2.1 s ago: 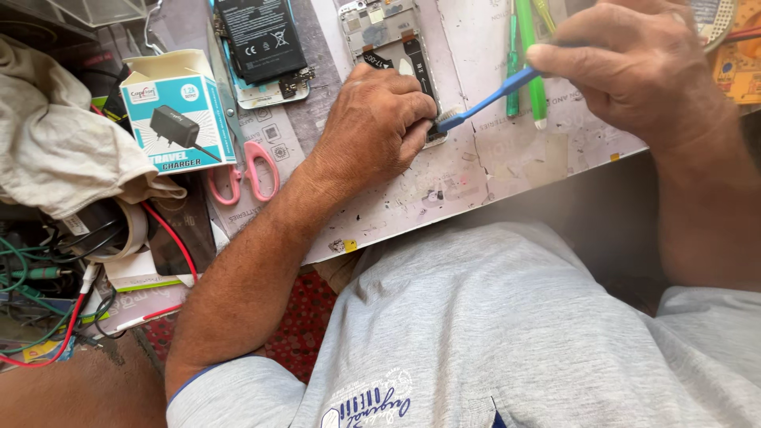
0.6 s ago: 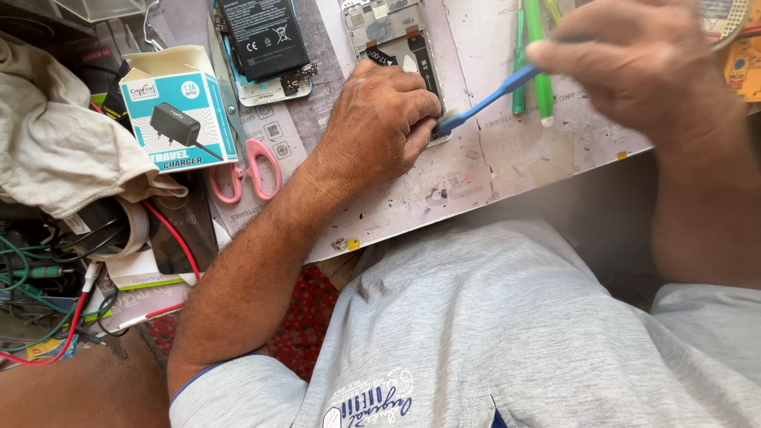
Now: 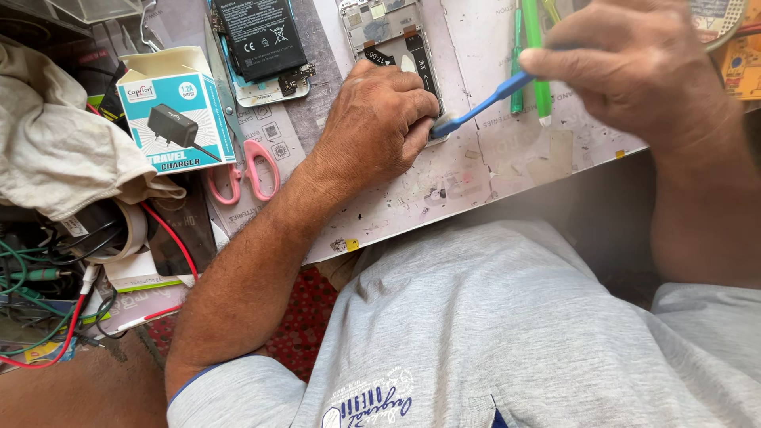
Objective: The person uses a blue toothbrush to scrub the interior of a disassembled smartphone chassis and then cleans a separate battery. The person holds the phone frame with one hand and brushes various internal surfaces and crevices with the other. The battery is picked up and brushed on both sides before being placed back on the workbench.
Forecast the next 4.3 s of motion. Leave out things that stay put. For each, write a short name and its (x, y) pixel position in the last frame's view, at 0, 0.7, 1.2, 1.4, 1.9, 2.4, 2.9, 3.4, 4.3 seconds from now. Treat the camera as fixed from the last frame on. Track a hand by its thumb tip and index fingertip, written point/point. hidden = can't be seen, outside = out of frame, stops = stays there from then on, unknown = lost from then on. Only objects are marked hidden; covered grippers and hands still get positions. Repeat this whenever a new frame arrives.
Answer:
blue toothbrush: (501, 92) (503, 91) (494, 94) (492, 97) (492, 94) (508, 87) (498, 92) (522, 89) (502, 87)
right hand: (548, 57)/(524, 64) (540, 56)/(519, 63) (547, 62)/(530, 66) (548, 57)/(530, 68) (533, 66)/(520, 69) (539, 61)/(521, 66) (545, 57)/(524, 69) (577, 64)/(554, 54) (534, 64)/(523, 68)

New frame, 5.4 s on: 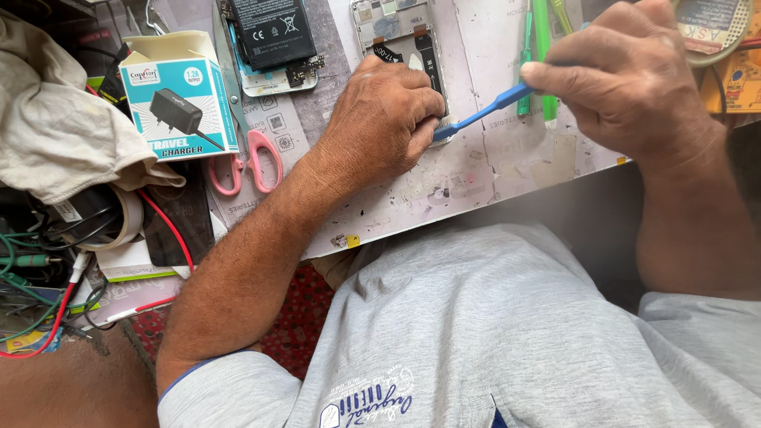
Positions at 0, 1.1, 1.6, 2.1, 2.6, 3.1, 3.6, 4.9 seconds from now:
blue toothbrush: (503, 99) (512, 90) (513, 88) (517, 89) (515, 90) (529, 75) (508, 94) (493, 103)
right hand: (558, 67)/(540, 73) (550, 65)/(530, 67) (547, 64)/(529, 65) (554, 62)/(534, 66) (557, 63)/(542, 66) (572, 73)/(558, 75) (555, 65)/(535, 74) (545, 76)/(528, 79)

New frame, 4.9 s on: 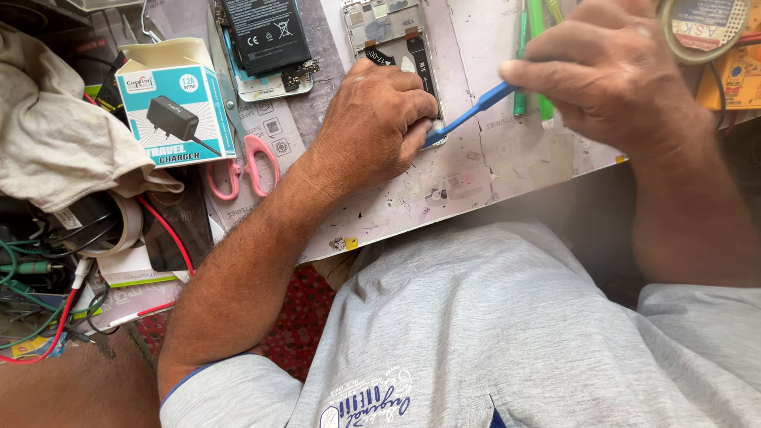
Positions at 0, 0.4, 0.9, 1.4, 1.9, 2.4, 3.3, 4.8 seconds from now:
blue toothbrush: (485, 101) (528, 70) (506, 93) (553, 35) (482, 23) (455, 28) stops
left hand: (430, 121)/(433, 119) (424, 124)/(428, 120) (429, 121)/(432, 118) (429, 125)/(431, 121) (397, 63)/(395, 60) (391, 66)/(379, 97) (415, 109)/(386, 135) (434, 131)/(420, 132)
right hand: (534, 72)/(516, 76) (558, 63)/(550, 60) (549, 60)/(531, 69) (597, 61)/(586, 50) (513, 71)/(500, 31) (434, 116)/(433, 110) (439, 108)/(437, 97) (441, 111)/(448, 126)

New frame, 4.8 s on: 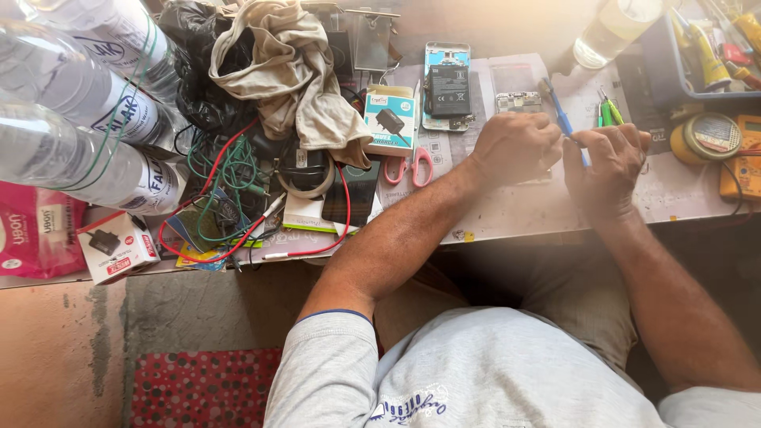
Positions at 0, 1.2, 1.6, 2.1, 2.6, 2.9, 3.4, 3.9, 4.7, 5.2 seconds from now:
blue toothbrush: (562, 121) (562, 121) (562, 121) (562, 121) (562, 121) (562, 121) (562, 121) (562, 121) (581, 96) (650, 82)
black phone battery: (449, 90) (449, 90) (449, 90) (449, 90) (449, 90) (449, 90) (448, 69) (452, 102) (459, 159) (482, 166)
left hand: (555, 145)/(544, 146) (496, 165)/(492, 152) (487, 167)/(488, 150) (455, 119)/(447, 96) (375, 114)/(376, 99) (435, 90)/(414, 73) (461, 79)/(418, 58) (433, 65)/(426, 73) (452, 148)/(445, 124) (506, 123)/(496, 104)
right hand: (564, 131)/(570, 137) (564, 133)/(568, 121) (561, 130)/(567, 125) (545, 117)/(554, 118) (551, 105)/(562, 109) (554, 107)/(565, 113) (564, 100)/(575, 110) (577, 128)/(585, 130) (585, 108)/(587, 110) (654, 58)/(636, 51)

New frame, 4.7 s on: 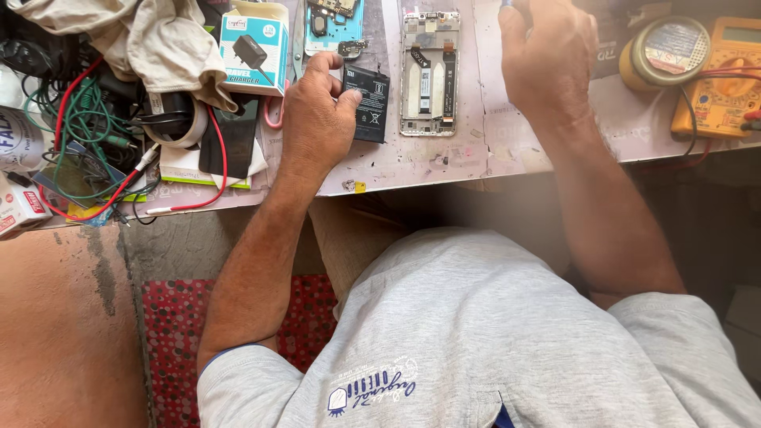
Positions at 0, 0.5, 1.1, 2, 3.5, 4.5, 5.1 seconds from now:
blue toothbrush: (508, 4) outside outside (581, 21) (456, 75) (433, 49) (457, 49)
black phone battery: (365, 105) (385, 112) (385, 112) (385, 112) (374, 100) (391, 100) (398, 98)
left hand: (356, 91)/(343, 60) (404, 56)/(388, 31) outside (381, 86)/(345, 51) (373, 92)/(388, 58) (392, 93)/(397, 59) (399, 91)/(401, 55)
right hand: (513, 22)/(518, 22) outside outside outside (456, 97)/(438, 46) (454, 53)/(419, 40) (462, 49)/(429, 47)

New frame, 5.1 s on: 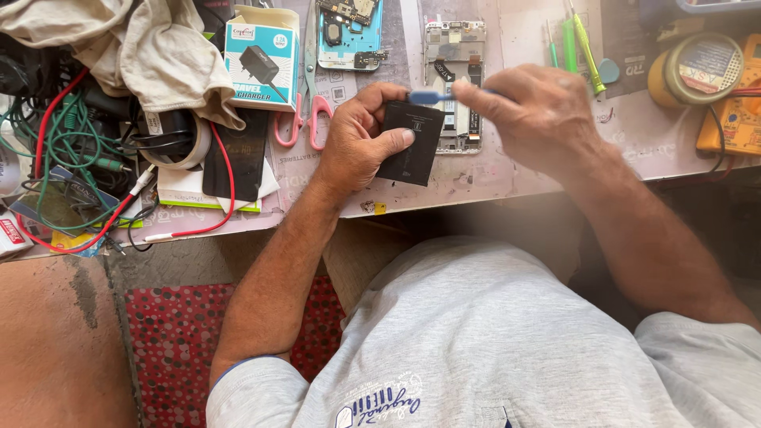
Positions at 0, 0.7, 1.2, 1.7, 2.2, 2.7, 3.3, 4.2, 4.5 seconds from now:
blue toothbrush: (473, 95) (468, 87) (477, 78) (480, 80) (464, 87) (457, 101) (458, 96) (459, 88) (450, 97)
right hand: (478, 93)/(445, 93) (473, 86)/(441, 91) (488, 71)/(462, 74) (480, 78)/(455, 73) (478, 93)/(452, 84) (477, 93)/(448, 88) (478, 100)/(448, 88) (478, 94)/(449, 85) (478, 100)/(445, 89)

